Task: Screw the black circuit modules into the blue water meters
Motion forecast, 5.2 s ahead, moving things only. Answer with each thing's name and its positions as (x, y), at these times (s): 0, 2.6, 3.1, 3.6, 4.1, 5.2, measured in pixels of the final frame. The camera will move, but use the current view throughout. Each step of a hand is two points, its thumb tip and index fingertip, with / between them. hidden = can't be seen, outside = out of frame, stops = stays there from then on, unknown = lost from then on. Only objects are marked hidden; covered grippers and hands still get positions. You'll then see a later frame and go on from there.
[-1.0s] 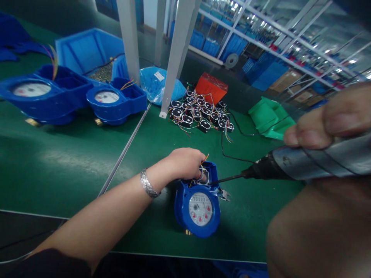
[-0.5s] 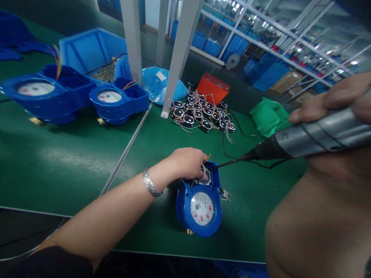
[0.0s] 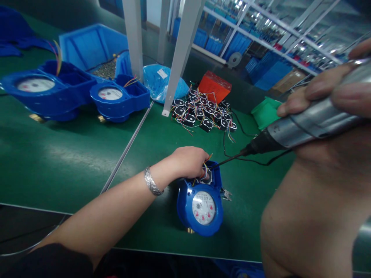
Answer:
silver and black electric screwdriver: (304, 125) hidden hidden hidden (275, 114) (342, 76)
left hand: (207, 177)/(203, 167) (207, 170)/(204, 168) (192, 167)/(194, 159) stops

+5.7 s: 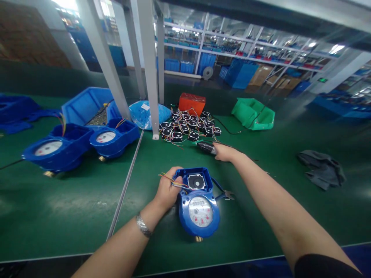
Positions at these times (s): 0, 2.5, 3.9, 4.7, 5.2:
blue water meter: (198, 203) (286, 182) (280, 180) stops
blue water meter: (114, 139) (126, 142) (194, 198) (194, 196) (193, 194)
blue-handled cutting pliers: (223, 194) (223, 194) hidden (229, 179) (220, 155)
left hand: (182, 175)/(184, 173) (122, 139)/(118, 131) (193, 177)/(183, 179) (183, 171)/(183, 180) (179, 169)/(179, 179)
right hand: (213, 156)/(212, 149) (300, 186)/(315, 185) (206, 191)/(206, 176) (223, 179)/(237, 161) (233, 165)/(239, 133)

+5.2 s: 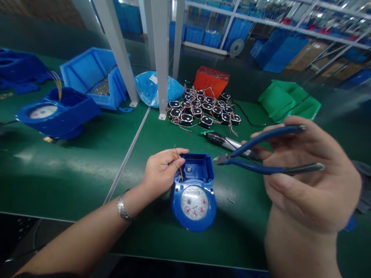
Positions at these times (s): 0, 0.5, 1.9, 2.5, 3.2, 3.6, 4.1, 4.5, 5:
blue water meter: (194, 194) (193, 192) (192, 192) (194, 194) (193, 193) (195, 202) (195, 207) (194, 209) (192, 210)
blue-handled cutting pliers: (258, 157) (201, 150) (227, 141) (224, 182) (235, 187) stops
black circuit module with wires: hidden (233, 117) (233, 117) (233, 117) (233, 121) (241, 128) (223, 140) (198, 158) (190, 179)
left hand: (183, 158)/(181, 170) (180, 156)/(182, 164) (180, 157)/(183, 164) (180, 158)/(182, 164) (179, 157)/(183, 163) (182, 162)/(183, 171) (188, 172)/(195, 168) (186, 171)/(193, 157) (181, 170)/(181, 149)
right hand: (266, 173)/(292, 121) (205, 164)/(206, 131) (242, 156)/(263, 117) (226, 187)/(227, 164) (233, 124)/(235, 117) (238, 132)/(246, 127) (222, 146)/(222, 133) (204, 164)/(202, 153) (208, 182)/(201, 172)

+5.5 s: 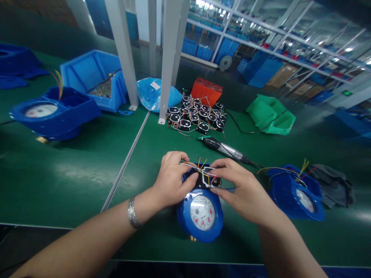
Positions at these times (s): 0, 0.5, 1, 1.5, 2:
left hand: (195, 173)/(196, 168) (194, 181)/(199, 173) (192, 167)/(197, 169) (187, 166)/(191, 170) (199, 171)/(200, 173)
right hand: (215, 186)/(208, 177) (218, 185)/(212, 175) (216, 185)/(210, 174) (208, 185)/(198, 177) (219, 155)/(218, 145)

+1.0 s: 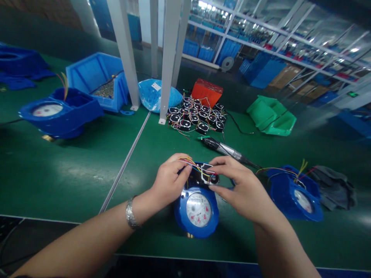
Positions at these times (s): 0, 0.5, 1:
left hand: (189, 166)/(195, 168) (185, 164)/(189, 168) (196, 169)/(198, 172)
right hand: (212, 183)/(206, 172) (205, 183)/(195, 175) (218, 155)/(217, 145)

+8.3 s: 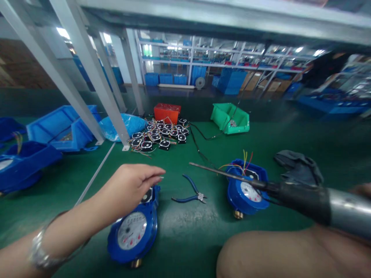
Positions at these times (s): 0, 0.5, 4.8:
black circuit module with wires: (146, 195) (146, 195) (123, 195)
left hand: (159, 176)/(164, 176) (138, 185)/(150, 172) (121, 189)/(128, 183)

